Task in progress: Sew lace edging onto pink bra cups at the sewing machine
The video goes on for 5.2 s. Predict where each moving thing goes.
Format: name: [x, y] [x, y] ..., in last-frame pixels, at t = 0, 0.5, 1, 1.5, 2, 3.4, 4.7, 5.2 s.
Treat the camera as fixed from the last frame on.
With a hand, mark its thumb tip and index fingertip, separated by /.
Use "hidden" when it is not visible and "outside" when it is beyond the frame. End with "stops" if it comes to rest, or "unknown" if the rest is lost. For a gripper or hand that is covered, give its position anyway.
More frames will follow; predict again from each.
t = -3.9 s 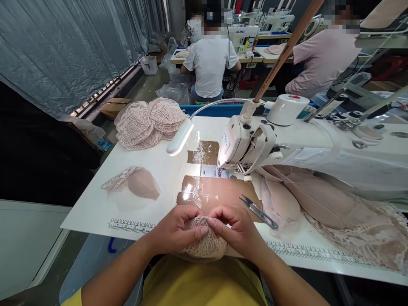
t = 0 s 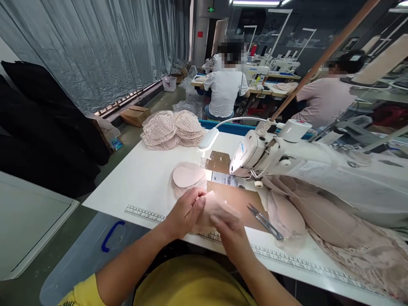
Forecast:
pink bra cup with lace: [212, 212] [210, 213] [208, 214] [218, 235] [209, 237] [214, 239] [200, 178] [209, 196]
left hand: [203, 196]/[206, 195] [192, 217]/[197, 188] [201, 223]/[214, 213] [204, 238]/[213, 224] [199, 209]/[202, 202] [222, 222]/[217, 226] [215, 179]/[214, 185] [233, 196]/[228, 201]

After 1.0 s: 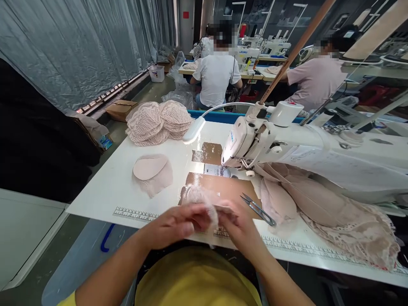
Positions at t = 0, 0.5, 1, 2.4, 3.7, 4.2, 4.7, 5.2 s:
pink bra cup with lace: [201, 209] [211, 228] [203, 231] [208, 234] [192, 172] [202, 189] [201, 176] [202, 174]
left hand: [190, 222]/[205, 209] [195, 235]/[205, 219] [189, 205]/[193, 197] [212, 218]/[209, 221] [206, 173]/[206, 178] [225, 188]/[221, 193] [219, 178]/[222, 178] [217, 177]/[220, 173]
right hand: [220, 214]/[220, 217] [219, 219]/[232, 218] [224, 220]/[209, 221] [215, 210]/[219, 219] [242, 188]/[234, 188] [232, 191]/[221, 190] [233, 188]/[220, 177] [233, 189]/[220, 179]

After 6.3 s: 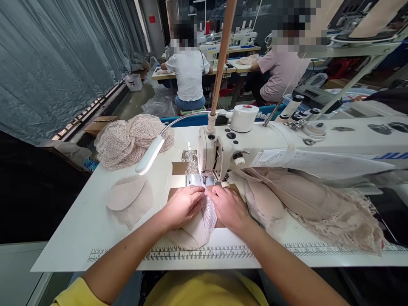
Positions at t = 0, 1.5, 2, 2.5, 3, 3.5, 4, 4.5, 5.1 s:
pink bra cup with lace: [194, 223] [181, 200] [181, 200] [180, 199] [181, 199] [181, 192] [182, 180] [180, 177] [179, 179]
left hand: [202, 203]/[208, 198] [193, 200]/[193, 205] [197, 209]/[205, 208] [198, 210]/[207, 207] [194, 208]/[205, 196] [192, 201]/[204, 191] [196, 190]/[204, 185] [196, 189]/[205, 184] [192, 186]/[197, 180]
right hand: [216, 197]/[206, 194] [221, 214]/[209, 213] [222, 217]/[208, 212] [224, 213]/[209, 206] [223, 214]/[210, 210] [221, 209]/[210, 208] [217, 198]/[206, 192] [218, 195]/[204, 185] [216, 192]/[205, 186]

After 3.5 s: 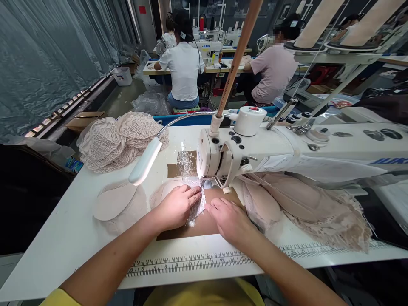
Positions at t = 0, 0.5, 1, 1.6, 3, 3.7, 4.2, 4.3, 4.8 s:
pink bra cup with lace: [178, 196] [178, 184] [176, 180] [175, 182] [184, 204] [184, 199] [183, 193] stops
left hand: [190, 206]/[202, 195] [193, 195]/[202, 188] [193, 193]/[203, 187] [189, 190]/[194, 184] [193, 196]/[198, 190] [196, 198]/[203, 190] [198, 196]/[204, 190] [198, 195]/[203, 189] [197, 199]/[201, 190]
right hand: [220, 214]/[208, 213] [215, 202]/[203, 195] [216, 199]/[201, 188] [214, 196]/[203, 189] [208, 207]/[201, 207] [211, 199]/[202, 191] [210, 199]/[201, 193] [210, 199]/[201, 193] [212, 194]/[203, 188]

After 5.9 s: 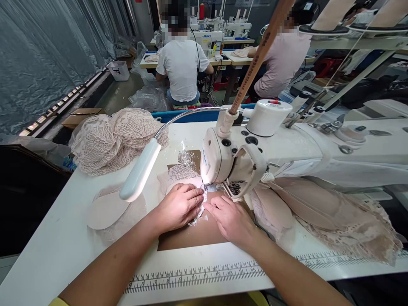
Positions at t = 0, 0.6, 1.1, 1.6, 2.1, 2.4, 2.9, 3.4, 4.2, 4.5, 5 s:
pink bra cup with lace: [112, 213] [112, 213] [112, 213] [112, 213] [112, 213] [112, 213] [112, 213] [112, 213] [129, 262] [196, 243] [198, 230]
pink bra cup with lace: [183, 192] [182, 189] [180, 189] [181, 188] [181, 185] [180, 185] [178, 179] [174, 170] [164, 172] stops
left hand: [202, 208]/[207, 200] [199, 214]/[203, 201] [202, 211]/[200, 208] [202, 212]/[206, 205] [201, 207]/[205, 203] [202, 206]/[206, 202] [198, 196]/[204, 189] [187, 184]/[191, 175] [127, 239]/[125, 236] [190, 222]/[200, 202] [198, 195]/[201, 193]
right hand: [217, 209]/[205, 207] [217, 200]/[207, 190] [209, 201]/[206, 204] [216, 209]/[206, 208] [218, 204]/[207, 197] [216, 206]/[205, 199] [218, 203]/[205, 194] [216, 203]/[206, 198] [216, 205]/[206, 200] [212, 222]/[209, 226] [211, 212]/[209, 211]

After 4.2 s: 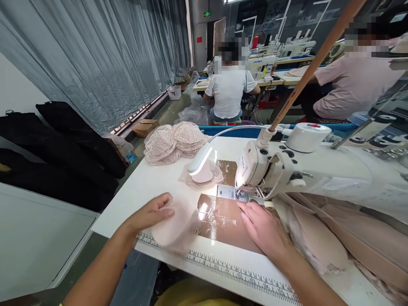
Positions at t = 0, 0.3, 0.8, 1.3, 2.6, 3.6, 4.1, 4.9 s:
pink bra cup with lace: [173, 224] [224, 234] [226, 227] [226, 223] [220, 212] [218, 208] [218, 206] [220, 200]
left hand: [175, 208]/[172, 208] [220, 216]/[232, 203] [230, 198]/[233, 198] [234, 211]/[236, 210] [227, 209]/[236, 204] [231, 207]/[237, 202] [229, 206]/[239, 203] [231, 202]/[240, 198]
right hand: [247, 212]/[237, 205] [242, 222]/[238, 226] [241, 216]/[239, 215] [243, 217]/[242, 217] [253, 208]/[243, 201] [250, 212]/[238, 204] [249, 210]/[237, 204] [250, 210]/[237, 201]

